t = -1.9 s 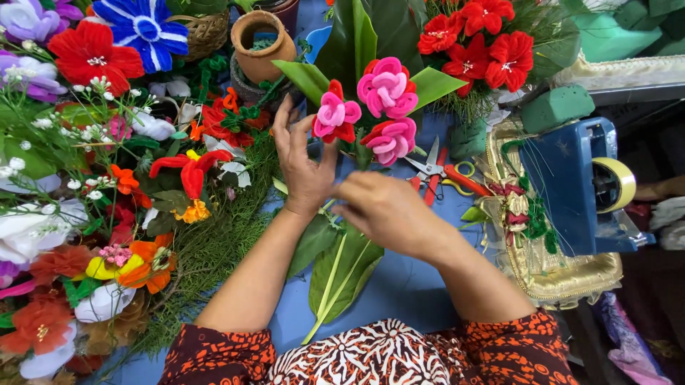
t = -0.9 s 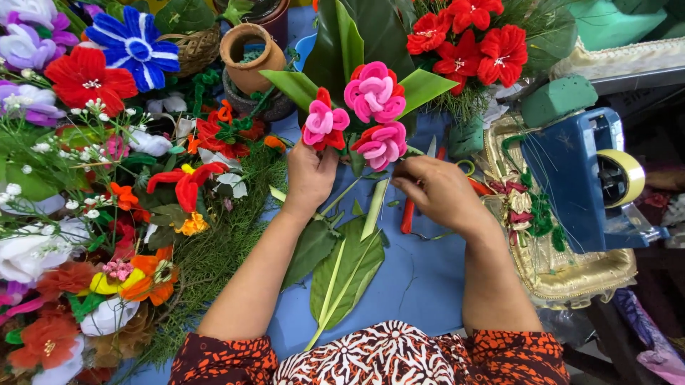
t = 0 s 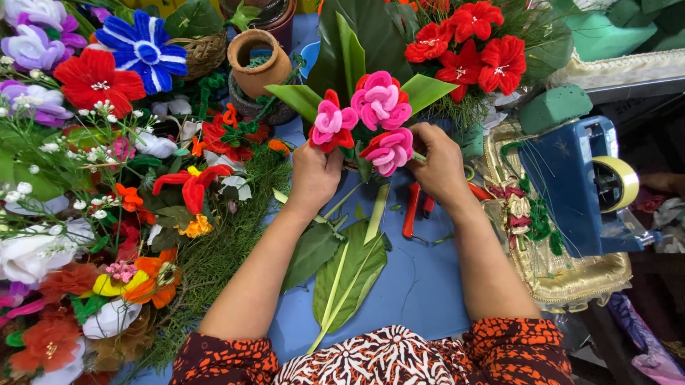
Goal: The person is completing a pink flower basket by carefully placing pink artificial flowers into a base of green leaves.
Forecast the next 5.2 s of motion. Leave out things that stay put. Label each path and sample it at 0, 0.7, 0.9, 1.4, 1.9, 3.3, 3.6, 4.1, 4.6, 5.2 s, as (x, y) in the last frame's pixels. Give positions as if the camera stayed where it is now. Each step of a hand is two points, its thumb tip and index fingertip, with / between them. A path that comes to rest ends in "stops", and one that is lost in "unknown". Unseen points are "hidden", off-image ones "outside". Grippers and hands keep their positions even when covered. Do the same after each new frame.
pink and red pipe-cleaner flower: (333, 123) (333, 121) (337, 125) (339, 124) (330, 119) (243, 101) (274, 136) (269, 144) (332, 235) (327, 245)
left hand: (335, 144)/(340, 152) (336, 145)/(343, 151) (339, 148)/(342, 151) (342, 151)/(343, 159) (336, 145)/(341, 154) (322, 129)/(334, 130) (339, 143)/(345, 140) (343, 147)/(351, 149) (411, 191)/(411, 175) (388, 209)/(399, 172)
right hand: (398, 156)/(404, 137) (401, 158)/(398, 145) (407, 160)/(392, 138) (408, 160)/(393, 147) (406, 162)/(393, 146) (363, 150)/(355, 139) (373, 144)/(362, 149) (379, 139)/(362, 143) (440, 113)/(414, 118) (430, 114)/(400, 131)

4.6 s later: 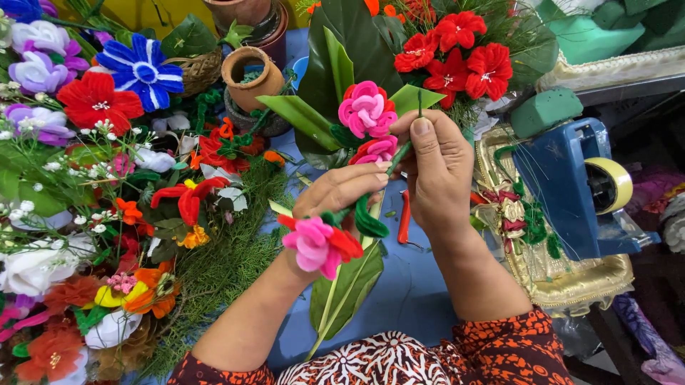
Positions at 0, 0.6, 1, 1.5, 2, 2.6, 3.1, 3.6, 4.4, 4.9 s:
pink and red pipe-cleaner flower: (319, 243) (314, 253) (249, 200) (267, 211) (327, 209) (269, 168) (291, 154) (276, 135) (315, 161) (283, 142)
left hand: (393, 199)/(392, 183) (369, 216)/(379, 180) (331, 168)/(342, 163) (335, 176)/(350, 167) (363, 171)/(353, 155) (339, 160)/(335, 152) (343, 161)/(336, 154) (328, 160)/(327, 165) (332, 171)/(323, 162) (343, 173)/(339, 151)
right hand: (421, 122)/(397, 127) (412, 123)/(385, 140) (408, 129)/(378, 141) (382, 142)/(371, 141) (376, 146)/(372, 148) (361, 150)/(358, 132) (351, 157)/(350, 149) (349, 170)/(340, 167) (349, 173)/(357, 182) (344, 174)/(356, 184)

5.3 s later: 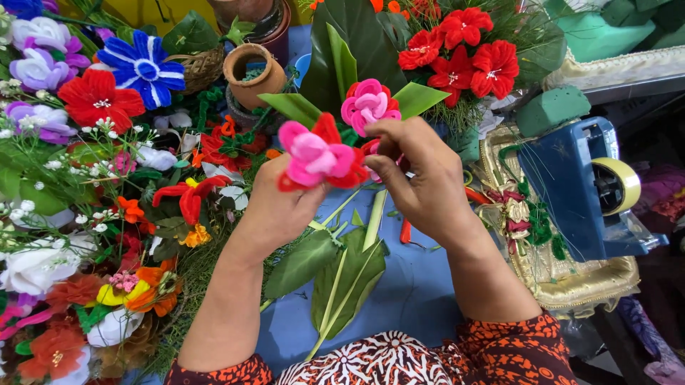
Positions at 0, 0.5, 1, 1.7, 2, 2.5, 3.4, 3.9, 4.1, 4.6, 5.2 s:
pink and red pipe-cleaner flower: (320, 154) (293, 145) (315, 149) (315, 146) (324, 133) (325, 128) (323, 130) (329, 134) (332, 136) (338, 147) (346, 138)
basket of green leaves and pink flowers: (358, 132) (358, 132) (358, 132) (358, 132) (359, 130) (362, 129) (361, 128) (361, 129) (363, 129) (368, 134) (372, 131)
left hand: (329, 178)/(321, 187) (334, 153)/(326, 157) (337, 152)/(326, 147) (333, 151)/(332, 151) (331, 149)/(333, 148) (337, 141)/(332, 149) (341, 139)/(336, 143) (342, 149)/(336, 146) (344, 149)/(337, 145) (347, 154)/(341, 150) (349, 147)/(344, 148)
right hand: (369, 154)/(365, 130) (395, 131)/(392, 104) (429, 131)/(428, 126) (414, 142)/(411, 144) (412, 140)/(413, 143) (405, 141)/(416, 141) (399, 142)/(402, 126) (395, 143)/(397, 122) (396, 145)/(400, 128) (394, 147)/(399, 131) (393, 147)/(394, 130)

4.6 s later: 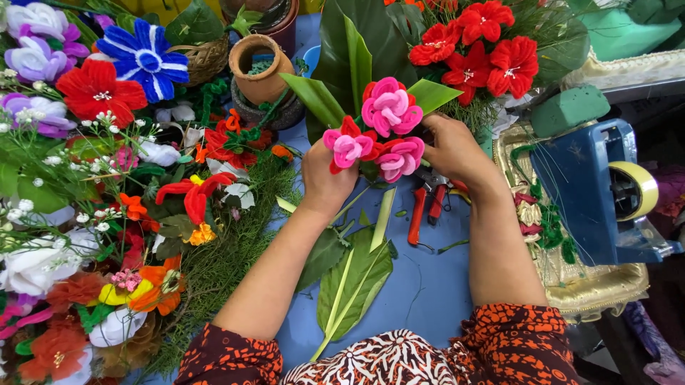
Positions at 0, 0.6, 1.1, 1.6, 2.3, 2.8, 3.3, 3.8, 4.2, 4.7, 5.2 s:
pink and red pipe-cleaner flower: (348, 145) (356, 138) (361, 141) (361, 130) (353, 141) (342, 141) stops
left hand: (355, 152)/(350, 148) (358, 145)/(352, 146) (360, 146)/(360, 139) (361, 137)/(357, 142) (363, 148)/(359, 137) (311, 123)/(309, 104) (306, 92)/(301, 83) (294, 126)/(298, 107) (296, 154)/(294, 143) (299, 142)/(297, 127) (305, 133)/(298, 130)
right hand: (405, 146)/(409, 129) (403, 146)/(405, 128) (406, 148)/(403, 130) (407, 147)/(403, 128) (409, 142)/(405, 130) (442, 126)/(435, 120) (374, 150)/(371, 109) (369, 139)/(376, 105) (370, 140)/(376, 105) (369, 154)/(377, 97) (422, 121)/(428, 78)

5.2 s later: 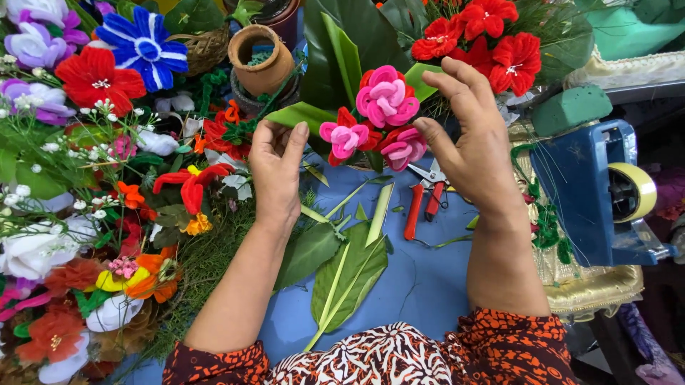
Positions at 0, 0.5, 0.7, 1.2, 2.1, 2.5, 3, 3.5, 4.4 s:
basket of green leaves and pink flowers: (375, 124) (373, 125) (375, 125) (370, 126) (362, 129) (366, 128) (363, 127) (352, 136) (357, 132)
left hand: (303, 126)/(297, 123) (301, 113)/(295, 108) (306, 107)/(295, 103) (294, 119)/(287, 113) (290, 116)/(288, 113) (302, 156)/(281, 127) (319, 180)/(297, 145) (320, 187)/(299, 159) (329, 193)/(306, 158)
right hand: (419, 117)/(427, 74) (439, 134)/(432, 141) (417, 143)/(417, 137) (407, 146)/(409, 143) (401, 151)/(405, 153) (407, 152)/(406, 155) (400, 151)/(409, 133) (392, 164)/(396, 149) (388, 177)/(393, 163)

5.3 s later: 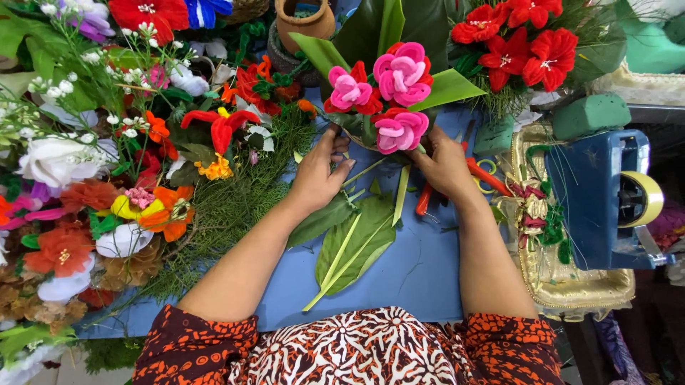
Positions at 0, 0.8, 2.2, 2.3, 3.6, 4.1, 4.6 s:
basket of green leaves and pink flowers: (386, 103) (385, 104) (383, 105) (379, 106) (372, 105) stops
left hand: (351, 160)/(335, 122) (348, 157)/(321, 115) (352, 163)/(326, 119) (351, 160)/(320, 116) (338, 143)/(317, 105) (341, 137)/(318, 105) (338, 136)/(317, 104)
right hand: (408, 150)/(419, 140) (410, 151)/(419, 141) (410, 143)/(422, 129) (410, 143)/(419, 131) (406, 147)/(426, 128) (394, 147)/(411, 122) (393, 145)/(412, 122)

